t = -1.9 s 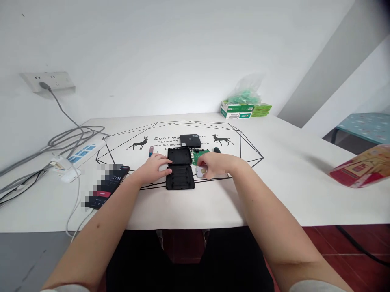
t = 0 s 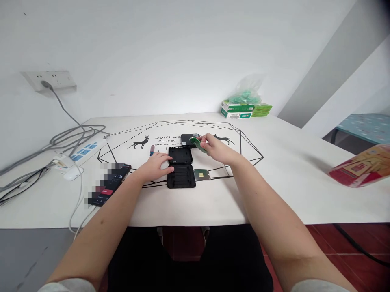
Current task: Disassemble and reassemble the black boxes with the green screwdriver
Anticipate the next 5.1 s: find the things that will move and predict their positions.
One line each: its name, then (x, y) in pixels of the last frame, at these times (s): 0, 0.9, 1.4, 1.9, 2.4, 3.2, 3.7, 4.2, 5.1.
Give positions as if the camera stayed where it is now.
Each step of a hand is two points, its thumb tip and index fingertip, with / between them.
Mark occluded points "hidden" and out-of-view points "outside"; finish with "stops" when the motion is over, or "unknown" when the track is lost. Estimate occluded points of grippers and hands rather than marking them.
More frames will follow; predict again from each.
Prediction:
green circuit board: (198, 144) (176, 154) (179, 154) stops
silver metal plate with yellow pad: (202, 174) (202, 174) (202, 174) (202, 174) (202, 174) (202, 174) (201, 174) (202, 175) (194, 161)
left hand: (173, 168)/(173, 159) (173, 161)/(170, 160) (172, 160)/(169, 161) (171, 159)/(167, 161) (171, 159)/(166, 163) (171, 160)/(166, 163) (172, 167)/(168, 166) (174, 184)/(170, 172) (174, 185)/(171, 172)
right hand: (200, 142)/(203, 146) (180, 161)/(180, 161) (179, 161)/(185, 155) (182, 159)/(189, 158) (183, 159)/(190, 159) (186, 159)/(189, 161) (204, 185)/(204, 171) (204, 186)/(204, 171) (198, 170)/(196, 166)

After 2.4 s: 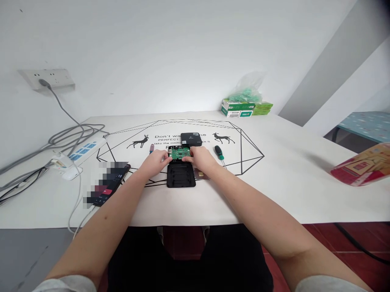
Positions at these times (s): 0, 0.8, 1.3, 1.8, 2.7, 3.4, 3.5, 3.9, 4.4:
silver metal plate with yellow pad: (200, 174) (200, 174) (201, 173) (201, 174) (194, 160) (179, 174) stops
left hand: (171, 158)/(165, 162) (171, 159)/(165, 162) (172, 166)/(168, 165) (174, 183)/(170, 171) (174, 184)/(171, 171) (175, 185)/(173, 171) (175, 184)/(173, 172) (175, 185)/(173, 172) (170, 167)/(168, 165)
right hand: (183, 158)/(190, 158) (185, 159)/(189, 160) (203, 185)/(204, 170) (204, 185)/(204, 170) (198, 169)/(196, 165) (183, 182)/(181, 177) (182, 183)/(180, 178) (182, 184)/(180, 177) (188, 157)/(189, 153)

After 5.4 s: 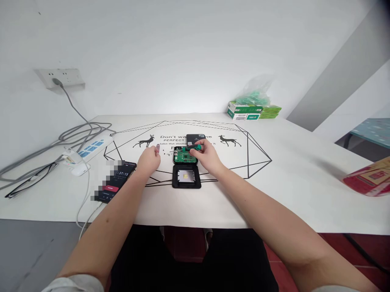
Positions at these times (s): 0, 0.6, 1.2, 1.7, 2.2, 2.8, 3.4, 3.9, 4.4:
green and black screwdriver: (194, 148) (192, 150) (191, 148) (192, 146) (192, 146) (191, 147) (191, 146) (192, 144) (183, 151)
left hand: (155, 154)/(158, 154) (158, 155)/(160, 156) (167, 155)/(167, 152) (166, 154)/(169, 153) (167, 154)/(168, 155) (167, 155)/(170, 157) (167, 159)/(173, 160) (173, 163)/(178, 162) (175, 170)/(180, 171)
right hand: (189, 150)/(196, 145) (186, 152)/(193, 148) (190, 145)/(198, 144) (191, 145)/(198, 143) (191, 143)/(199, 143) (190, 146)/(197, 142) (190, 149)/(194, 142) (192, 148)/(192, 134) (183, 151)/(176, 137)

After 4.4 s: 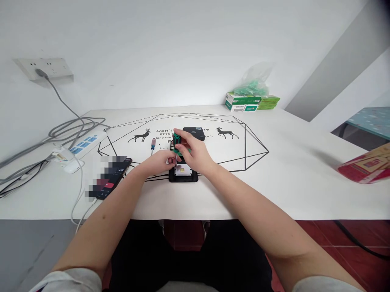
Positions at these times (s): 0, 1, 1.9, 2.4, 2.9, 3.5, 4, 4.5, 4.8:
green and black screwdriver: (177, 144) (178, 145) (182, 145) (181, 144) (185, 144) (180, 144) stops
left hand: (171, 164)/(176, 165) (164, 153)/(169, 154) (157, 151)/(162, 148) (156, 149)/(159, 151) (157, 149)/(158, 151) (161, 145)/(163, 147) (173, 148)/(171, 149) (171, 144)/(166, 146) (171, 144)/(165, 147)
right hand: (179, 145)/(171, 130) (181, 140)/(172, 129) (178, 144)/(185, 136) (186, 140)/(177, 130) (180, 140)/(189, 135) (184, 141)/(177, 133) (184, 139)/(183, 133) (183, 142)/(184, 135) (180, 144)/(181, 135)

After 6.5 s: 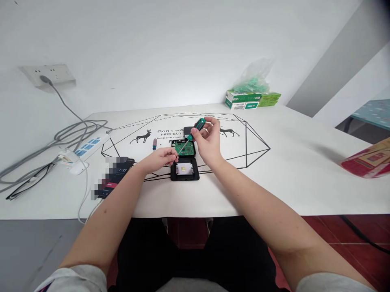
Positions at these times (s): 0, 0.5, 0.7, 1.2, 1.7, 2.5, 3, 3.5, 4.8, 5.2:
green and black screwdriver: (194, 133) (192, 132) (191, 132) (190, 133) (189, 134) (175, 147) (176, 150) (181, 150) (185, 152) (179, 148)
left hand: (179, 160)/(174, 160) (179, 161)/(176, 162) (180, 162)/(176, 163) (178, 163)/(176, 165) (179, 164)/(177, 166) (177, 174)/(177, 176) (176, 174)/(176, 174) (170, 157)/(171, 156) (163, 151)/(161, 141) (163, 151)/(164, 147)
right hand: (192, 128)/(204, 120) (189, 130)/(199, 119) (188, 131)/(198, 119) (188, 133)/(197, 120) (187, 136)/(193, 120) (174, 153)/(170, 136) (180, 150)/(172, 140) (173, 156)/(178, 143) (177, 151)/(176, 142) (177, 149)/(173, 140)

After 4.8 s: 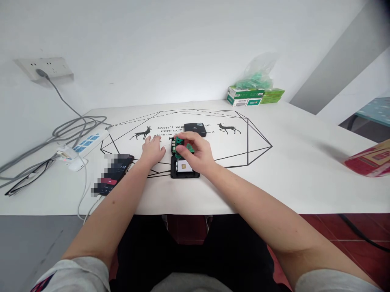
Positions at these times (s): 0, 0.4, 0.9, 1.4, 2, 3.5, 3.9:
green and black screwdriver: (185, 148) (180, 145) (182, 146) (178, 147) (176, 148) (173, 148) (178, 143)
left hand: (163, 148)/(161, 138) (163, 148)/(164, 143) (163, 148)/(164, 146) (160, 148)/(164, 145) (158, 146)/(162, 145) (160, 146)/(161, 149) (171, 143)/(171, 142)
right hand: (177, 147)/(176, 138) (177, 146)/(173, 136) (180, 142)/(181, 136) (183, 142)/(174, 136) (181, 142)/(171, 137) (172, 146)/(169, 138) (175, 146)/(177, 130)

